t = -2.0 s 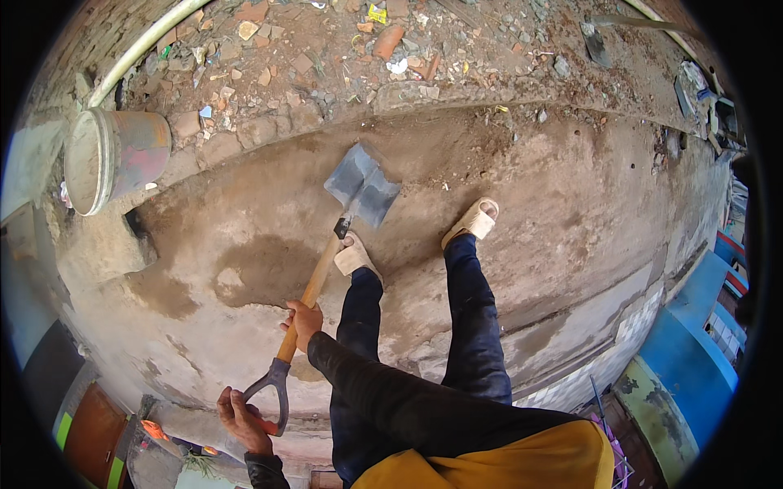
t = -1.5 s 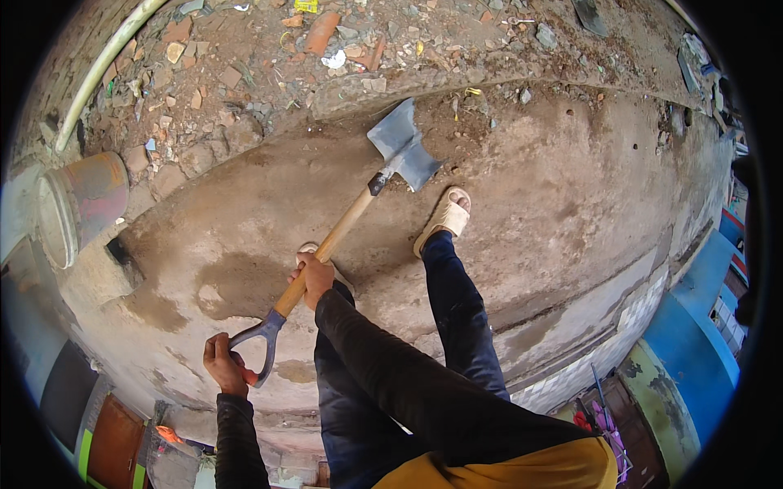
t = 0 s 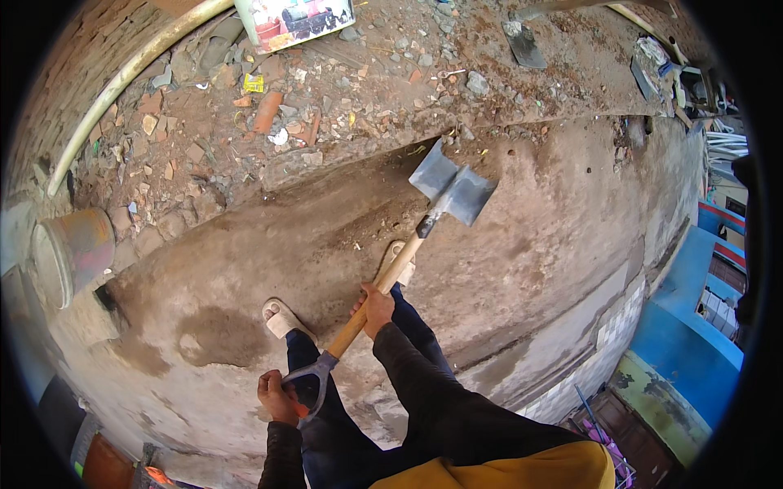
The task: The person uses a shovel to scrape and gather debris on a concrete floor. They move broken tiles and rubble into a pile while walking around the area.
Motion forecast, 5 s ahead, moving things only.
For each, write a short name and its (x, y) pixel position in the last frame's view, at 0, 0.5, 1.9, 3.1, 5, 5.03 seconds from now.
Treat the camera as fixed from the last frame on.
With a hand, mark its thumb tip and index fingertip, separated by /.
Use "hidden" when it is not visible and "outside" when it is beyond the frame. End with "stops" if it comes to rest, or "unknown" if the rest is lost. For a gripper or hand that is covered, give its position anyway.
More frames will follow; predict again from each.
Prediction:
shovel with wooden shaft and D-grip: (394, 271) (312, 342) (468, 237) (466, 329) (688, 203) (686, 202)
left hand: (275, 370)/(278, 372) (199, 443)/(205, 440) (356, 327)/(357, 323) (403, 237)/(401, 259) (683, 175)/(683, 180) (681, 175)/(681, 180)
right hand: (362, 282)/(366, 288) (280, 362)/(282, 366) (442, 235)/(443, 244) (538, 390)/(508, 383) (670, 177)/(665, 180) (666, 168)/(661, 171)

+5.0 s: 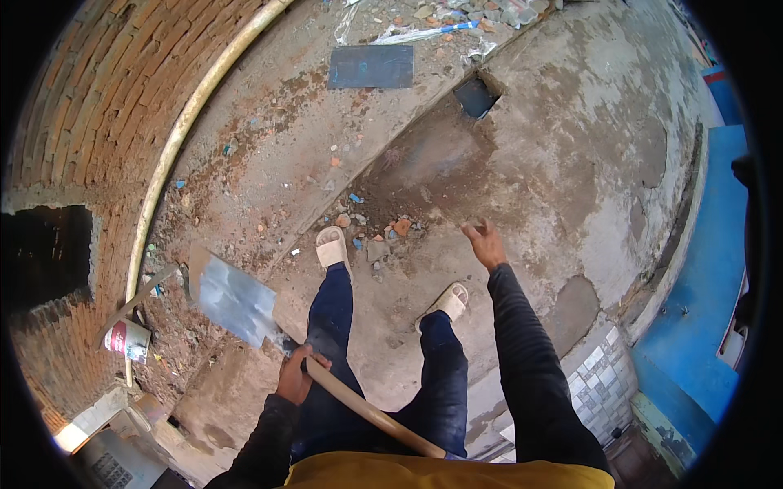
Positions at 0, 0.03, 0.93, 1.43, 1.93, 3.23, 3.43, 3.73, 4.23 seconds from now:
shovel with wooden shaft and D-grip: (343, 392) (338, 390) (291, 341) (294, 327) (334, 310) (443, 254) (445, 253) (442, 264) (361, 247)
large orange brick fragment: (401, 226) (401, 226) (401, 226) (401, 226) (401, 226) (379, 204) (379, 204) (376, 209) (273, 180)
left hand: (307, 344)/(314, 353) (304, 345)/(311, 353) (272, 313)/(282, 316) (273, 300)/(283, 305) (281, 282)/(286, 290) (427, 225)/(427, 230) (427, 226)/(427, 230) (421, 232)/(419, 237) (344, 203)/(347, 212)
right hand: (471, 238)/(486, 233) (458, 220)/(474, 215) (353, 113)/(361, 121) (263, 38)/(269, 31) (420, 224)/(440, 222) (559, 319)/(547, 340) (557, 315)/(548, 335) (547, 336)/(538, 353) (534, 361)/(518, 383)

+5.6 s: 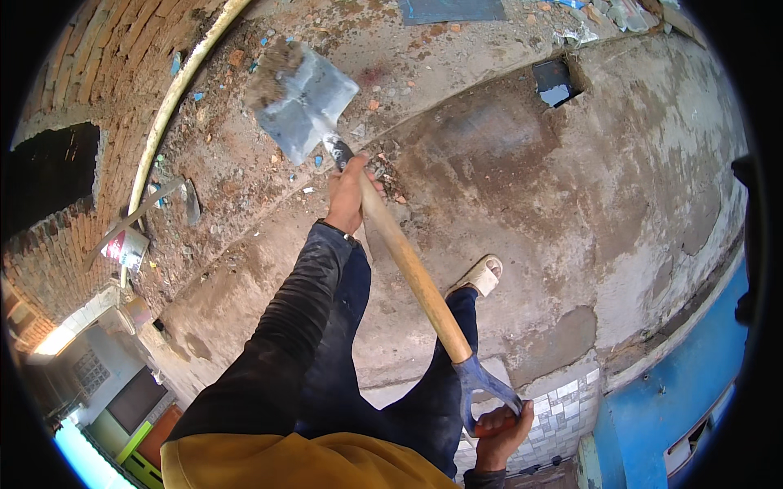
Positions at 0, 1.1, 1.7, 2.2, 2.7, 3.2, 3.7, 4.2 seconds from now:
shovel with wooden shaft and D-grip: (391, 235) (439, 284) (431, 270) (438, 279) (397, 228) (378, 223) (482, 358) (408, 280)
flat grey concrete fragment: (396, 213) (396, 213) (396, 213) (396, 213) (396, 213) (396, 213) (396, 213) (360, 174)
left hand: (383, 173)/(384, 183) (427, 220)/(421, 224) (417, 208)/(411, 213) (427, 218)/(422, 222) (392, 168)/(388, 173) (356, 155)/(360, 165) (484, 324)/(482, 328) (406, 230)/(401, 234)
right hand: (535, 408)/(508, 425) (526, 417)/(501, 429) (529, 406)/(503, 423) (528, 422)/(503, 436) (513, 390)/(484, 405) (517, 359)/(497, 375) (535, 478)/(516, 487) (480, 397)/(458, 409)

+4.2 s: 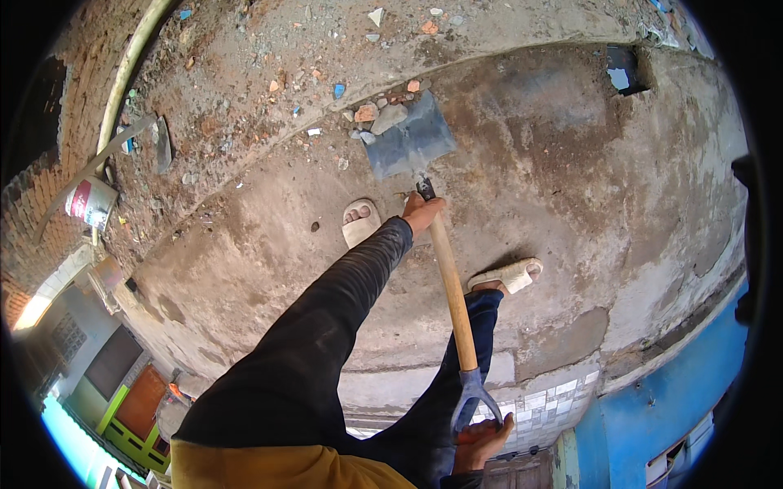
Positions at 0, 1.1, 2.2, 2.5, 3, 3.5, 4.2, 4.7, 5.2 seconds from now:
shovel with wooden shaft and D-grip: (447, 267) (478, 314) (449, 357) (477, 391) (416, 295) (385, 288) (277, 298) (347, 297) (345, 311)
left hand: (444, 199)/(435, 202) (480, 234)/(463, 231) (441, 292)/(435, 291) (487, 352)/(474, 350) (411, 229)/(405, 230) (393, 218)/(381, 215) (266, 194)/(261, 185) (359, 234)/(353, 233) (347, 236)/(346, 235)
right hand: (519, 416)/(494, 430) (523, 466)/(495, 481) outside outside (485, 445)/(460, 458) (446, 434)/(420, 445) (425, 469)/(399, 474) (397, 444)/(372, 451) (405, 460)/(380, 464)

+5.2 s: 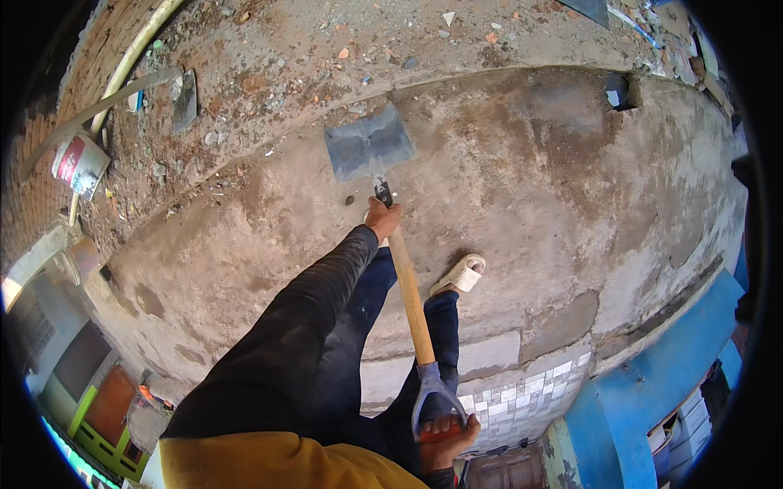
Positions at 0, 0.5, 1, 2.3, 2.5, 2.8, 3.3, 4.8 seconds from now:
shovel with wooden shaft and D-grip: (405, 271) (396, 278) (531, 275) (493, 164) (499, 183) (473, 166) (449, 169) (415, 203)
left hand: (393, 206)/(390, 206) (369, 196)/(361, 193) (514, 238)/(486, 232) (467, 145)/(470, 152) (473, 156)/(466, 162) (447, 145)/(451, 152) (423, 147)/(428, 152) (396, 172)/(400, 180)
right hand: (478, 418)/(453, 428) (526, 427)/(496, 443) (653, 366)/(632, 390) (691, 182)/(685, 218) (688, 226)/(675, 259) (660, 191)/(653, 225) (640, 181)/(632, 213) (618, 259)/(602, 293)

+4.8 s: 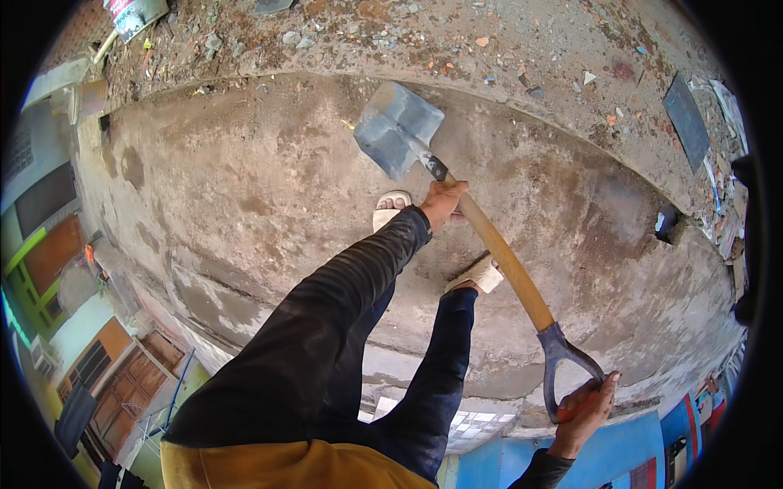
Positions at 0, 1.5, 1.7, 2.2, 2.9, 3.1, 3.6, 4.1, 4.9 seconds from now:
shovel with wooden shaft and D-grip: (483, 229) (461, 274) (400, 251) (515, 400) (497, 301) (464, 270) (436, 195) (423, 193) (354, 142)
left hand: (470, 182)/(465, 190) (453, 232)/(451, 235) (377, 187)/(379, 192) (524, 364)/(518, 365) (482, 250)/(472, 250) (449, 207)/(443, 208) (431, 160)/(419, 165) (418, 160)/(407, 165) (353, 124)/(348, 130)
right hand: (621, 377)/(593, 394) (565, 389)/(546, 403) (501, 366)/(493, 376) outside (551, 403)/(537, 411) (537, 388)/(522, 394) (578, 320)/(556, 346) (588, 295)/(566, 328) (504, 186)/(497, 219)

